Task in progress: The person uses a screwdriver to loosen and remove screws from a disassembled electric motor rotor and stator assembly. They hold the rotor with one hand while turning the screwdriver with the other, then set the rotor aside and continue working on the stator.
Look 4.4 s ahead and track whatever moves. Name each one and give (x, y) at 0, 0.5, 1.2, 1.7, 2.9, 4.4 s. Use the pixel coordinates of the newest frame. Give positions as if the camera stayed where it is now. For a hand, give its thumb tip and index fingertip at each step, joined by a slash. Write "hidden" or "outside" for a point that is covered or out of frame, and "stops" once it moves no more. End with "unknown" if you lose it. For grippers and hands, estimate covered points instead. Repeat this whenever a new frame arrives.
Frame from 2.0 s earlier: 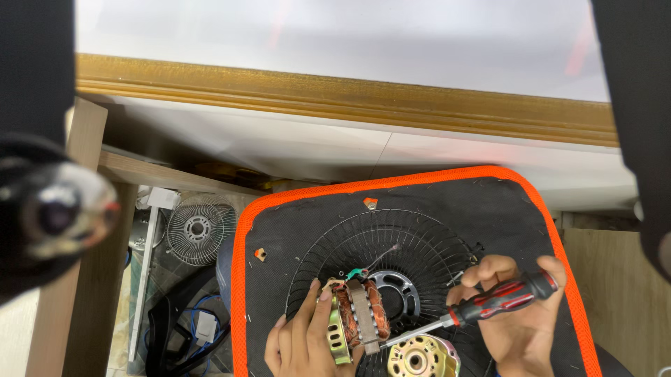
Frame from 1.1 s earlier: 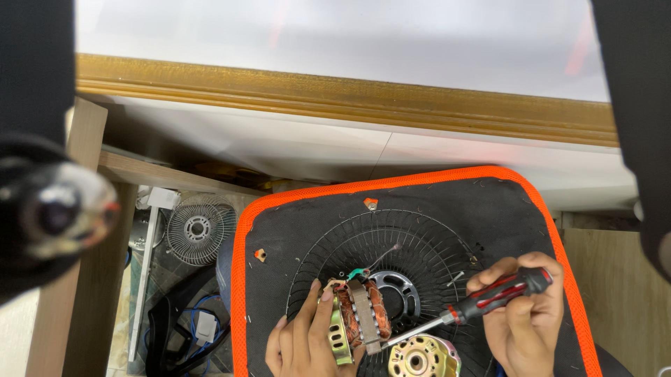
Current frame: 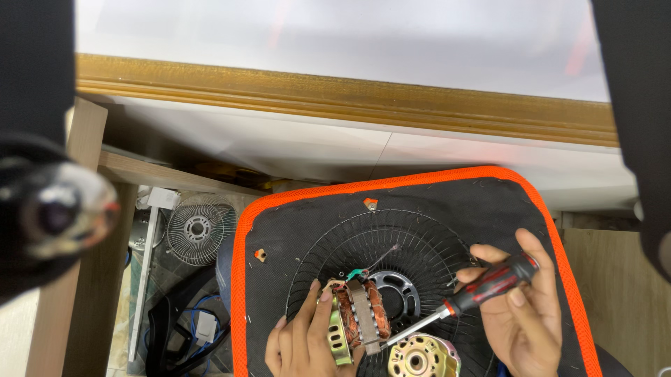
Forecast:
red and black screwdriver: (468, 297) (469, 300) (478, 313) (482, 322) (485, 333) (486, 325)
right hand: (515, 295)/(520, 242) (514, 285)/(513, 244) (549, 319)/(525, 262) (586, 330)/(523, 264) (590, 346)/(528, 276) (555, 324)/(530, 278)

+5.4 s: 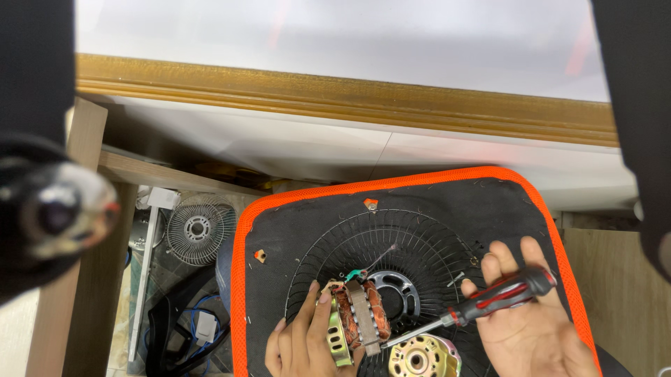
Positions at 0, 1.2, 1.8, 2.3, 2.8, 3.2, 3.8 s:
red and black screwdriver: (475, 308) (482, 316) (487, 322) (486, 322) (486, 323) (470, 300) (475, 303)
right hand: (571, 334)/(531, 260) (557, 322)/(531, 275) (533, 323)/(533, 286) (550, 325)/(535, 286) (562, 325)/(530, 263) (560, 318)/(514, 259) (569, 322)/(522, 259)

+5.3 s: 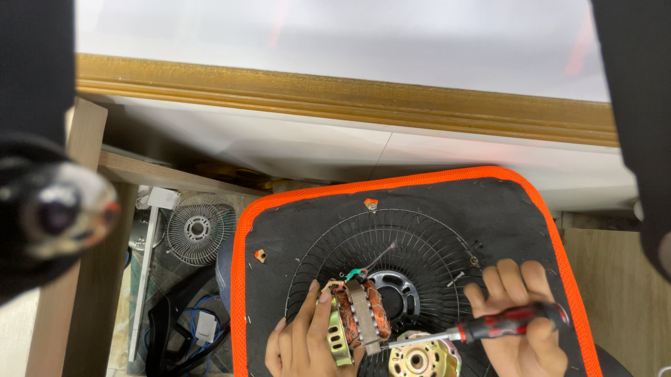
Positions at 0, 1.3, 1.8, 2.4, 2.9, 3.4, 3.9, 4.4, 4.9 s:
red and black screwdriver: (483, 329) (477, 306) (476, 304) (481, 315) (474, 304) (477, 308) (485, 319) (483, 318) (488, 334)
electric motor with copper windings: (354, 319) (358, 321) (358, 322) (360, 323) (368, 323) stops
left hand: (364, 335)/(320, 299) (358, 339)/(335, 317) (340, 330)/(336, 301) (355, 333)/(340, 302) (365, 335)/(351, 300) (367, 328)/(350, 299) stops
right hand: (566, 334)/(525, 274) (556, 308)/(526, 257) (554, 306)/(530, 255) (552, 316)/(530, 257) (541, 317)/(523, 256) (551, 321)/(519, 257) (592, 341)/(529, 273) (570, 333)/(533, 276) (558, 342)/(546, 305)

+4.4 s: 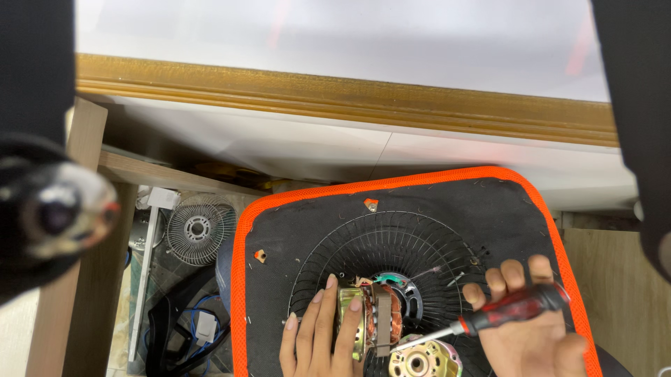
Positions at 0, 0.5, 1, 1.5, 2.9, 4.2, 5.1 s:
red and black screwdriver: (485, 318) (490, 334) (492, 337) (494, 341) (484, 330) (499, 298) (508, 302)
electric motor with copper windings: (369, 322) (368, 321) (366, 322) (366, 322) (360, 319) (364, 319) (367, 342)
left hand: (363, 327)/(353, 300) (367, 329)/(350, 300) (367, 328)/(347, 297) (369, 329)/(348, 298) (358, 333)/(337, 295) (367, 336)/(360, 296) (371, 353)/(368, 340)
right hand: (573, 334)/(536, 276) (560, 342)/(549, 305) (553, 348)/(546, 295) (571, 349)/(540, 290) (569, 345)/(540, 285) (539, 299)/(544, 265) (555, 299)/(550, 263)

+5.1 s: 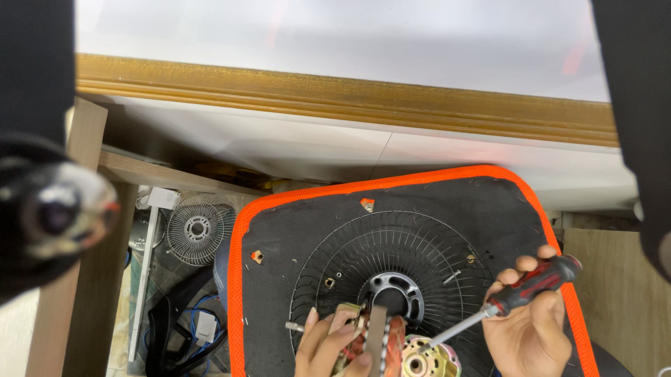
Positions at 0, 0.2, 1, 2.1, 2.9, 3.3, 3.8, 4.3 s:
red and black screwdriver: (506, 301) (507, 300) (500, 309) (500, 300) (494, 289) (493, 297) (495, 290) (490, 294)
electric motor with copper windings: (367, 341) (348, 355) (361, 349) (362, 342) (365, 328) (358, 331) (359, 319) (353, 337)
left hand: (370, 352)/(368, 339) (347, 360)/(347, 344) (350, 331)/(333, 325) (384, 355)/(377, 344) (380, 328)/(361, 319) (372, 335)/(363, 326) (387, 340)/(360, 321) (332, 338)/(319, 314)
right hand: (553, 298)/(548, 262) (552, 298)/(548, 263) (543, 321)/(549, 296) (539, 311)/(548, 289) (533, 299)/(537, 278) (537, 308)/(538, 283) (538, 296)/(535, 274) (531, 294)/(529, 274)

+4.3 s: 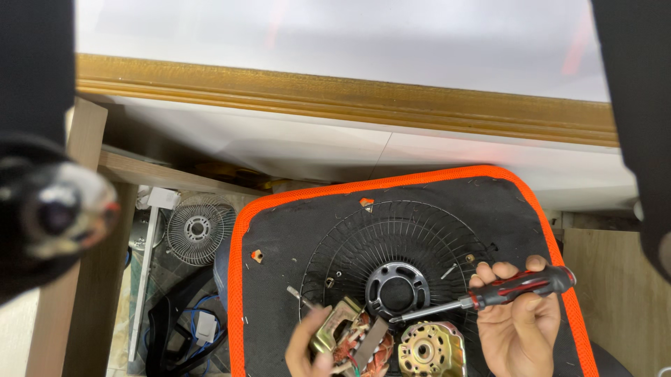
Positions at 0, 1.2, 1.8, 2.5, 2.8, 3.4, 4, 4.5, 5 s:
red and black screwdriver: (490, 295) (427, 371) (445, 373) (480, 359) (470, 358) (493, 328) (496, 335) (493, 320) (492, 313)
electric motor with copper windings: (352, 338) (351, 342) (352, 336) (353, 326) (346, 323) (351, 331) stops
left hand: (331, 339)/(318, 315) (326, 350)/(301, 330) (346, 324)/(311, 304) (359, 328)/(309, 300) (352, 338)/(299, 299) (353, 330)/(308, 306) (361, 341)/(313, 305) (353, 329)/(312, 304) (354, 333)/(314, 303)
right hand: (532, 296)/(530, 276) (535, 319)/(535, 300) (536, 345)/(534, 331) outside/(586, 336) outside/(548, 365) (567, 359)/(543, 321) (575, 361)/(569, 317) (565, 342)/(554, 302) (564, 335)/(551, 290)

